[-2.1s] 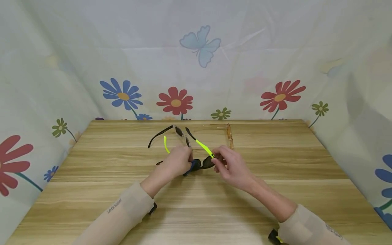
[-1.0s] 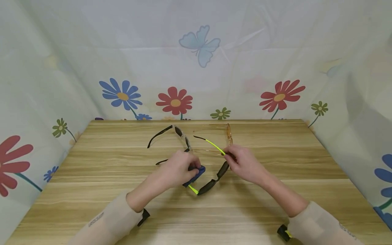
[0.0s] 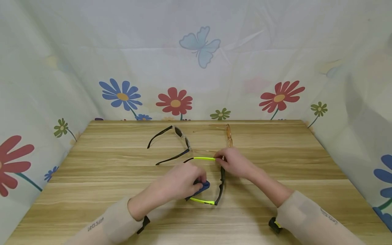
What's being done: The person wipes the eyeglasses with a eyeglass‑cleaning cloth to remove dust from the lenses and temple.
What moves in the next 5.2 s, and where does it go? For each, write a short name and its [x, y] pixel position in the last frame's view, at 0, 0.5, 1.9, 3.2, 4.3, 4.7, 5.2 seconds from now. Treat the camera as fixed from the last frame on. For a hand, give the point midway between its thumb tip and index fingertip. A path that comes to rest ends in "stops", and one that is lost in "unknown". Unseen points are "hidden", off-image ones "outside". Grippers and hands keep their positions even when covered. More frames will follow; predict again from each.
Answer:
black and neon yellow sunglasses: [220, 182] [220, 182] [219, 172] [218, 171] [230, 166] [230, 164] [225, 162]
blue cleaning cloth: [200, 188] [200, 187] [207, 194] [214, 206] [196, 198] [200, 198] [211, 197]
left hand: [206, 184] [204, 184] [211, 185] [215, 194] [201, 187] [205, 187] [217, 186]
right hand: [217, 159] [229, 167] [226, 171] [225, 167] [235, 161] [235, 160] [230, 160]

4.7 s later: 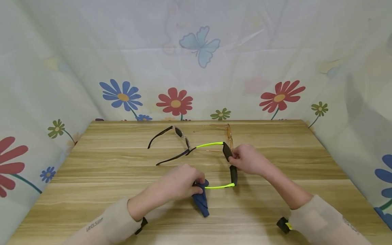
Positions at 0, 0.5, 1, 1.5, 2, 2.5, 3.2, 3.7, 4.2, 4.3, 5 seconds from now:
black and neon yellow sunglasses: [230, 164] [225, 161] [222, 160] [227, 159] [237, 157] [234, 162] [225, 169] [219, 173] [217, 171] [218, 171] [225, 163]
blue cleaning cloth: [201, 198] [212, 197] [214, 193] [205, 190] [188, 184] [189, 167] [198, 156] [203, 157] [202, 158] [203, 158] [192, 155]
left hand: [206, 187] [218, 186] [220, 183] [212, 182] [195, 175] [196, 159] [202, 150] [208, 151] [207, 151] [207, 151] [198, 149]
right hand: [236, 160] [231, 160] [229, 159] [233, 158] [243, 155] [239, 161] [233, 164] [225, 168] [223, 167] [223, 166] [231, 159]

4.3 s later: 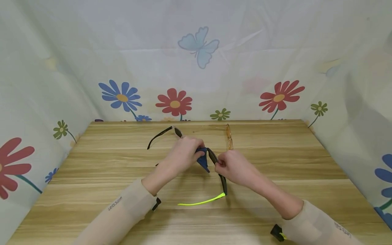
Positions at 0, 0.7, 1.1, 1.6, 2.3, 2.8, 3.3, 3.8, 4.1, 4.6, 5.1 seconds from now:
black and neon yellow sunglasses: [219, 171] [226, 163] [234, 157] [228, 163] [217, 169] [218, 169] [223, 164] [229, 157] [235, 153] [247, 145] [259, 141]
blue cleaning cloth: [203, 159] [192, 155] [186, 154] [194, 150] [203, 157] [203, 155] [196, 155] [191, 153] [186, 153] [182, 156] [180, 157]
left hand: [207, 151] [198, 149] [191, 148] [199, 142] [208, 148] [208, 148] [201, 149] [195, 147] [191, 147] [187, 148] [185, 148]
right hand: [224, 166] [232, 158] [238, 155] [233, 159] [223, 165] [222, 164] [227, 160] [234, 155] [240, 151] [254, 144] [266, 141]

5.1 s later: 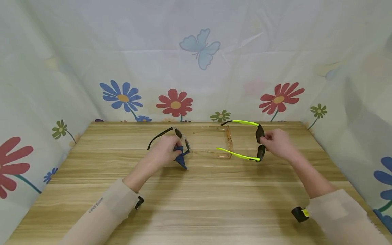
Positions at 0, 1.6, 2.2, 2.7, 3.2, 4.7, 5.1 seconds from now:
black and neon yellow sunglasses: [259, 142] hidden [274, 145] stops
blue cleaning cloth: [180, 157] [177, 159] [178, 160] [179, 161] [180, 162] [183, 165] [185, 165]
translucent amber eyeglasses: [228, 142] [228, 142] [228, 142] [228, 142] [226, 142] [223, 155] [223, 156]
left hand: [185, 149] [182, 151] [183, 152] [185, 153] [185, 154] [189, 156] [190, 157]

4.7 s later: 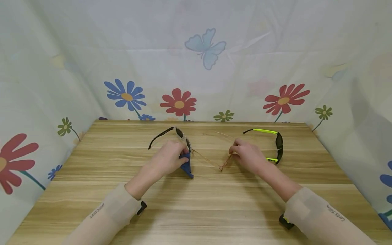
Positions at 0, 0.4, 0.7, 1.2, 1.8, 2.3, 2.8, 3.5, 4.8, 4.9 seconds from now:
blue cleaning cloth: [186, 165] [188, 165] [191, 164] stops
translucent amber eyeglasses: [227, 157] [227, 158] [227, 159] [228, 159] [223, 161] [222, 160] [217, 157] [211, 166] [209, 169] [207, 168]
left hand: [192, 156] [193, 157] [197, 156] [200, 157] [199, 157] stops
right hand: [233, 154] [233, 157] [232, 157] [233, 157] [231, 161] [228, 163] [224, 163] [216, 171] [208, 145] [208, 143]

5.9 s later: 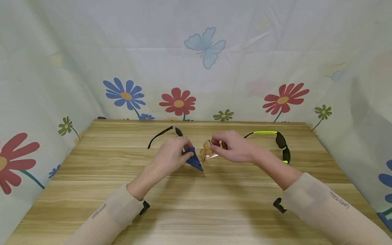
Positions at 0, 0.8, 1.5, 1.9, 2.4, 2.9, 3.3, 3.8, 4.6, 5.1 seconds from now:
blue cleaning cloth: [194, 159] [194, 160] [194, 159] [197, 153] [201, 150] [207, 153] [202, 149] [206, 151] [205, 150] [209, 152]
translucent amber eyeglasses: [207, 150] [214, 149] [209, 146] [208, 143] [210, 145] [214, 148] [211, 146] [213, 146] stops
left hand: [197, 151] [197, 152] [199, 151] [203, 145] [205, 146] [212, 148] [207, 146] [210, 147] [209, 145] [213, 147]
right hand: [215, 149] [216, 148] [220, 141] [221, 143] [219, 145] [216, 145] [218, 145] stops

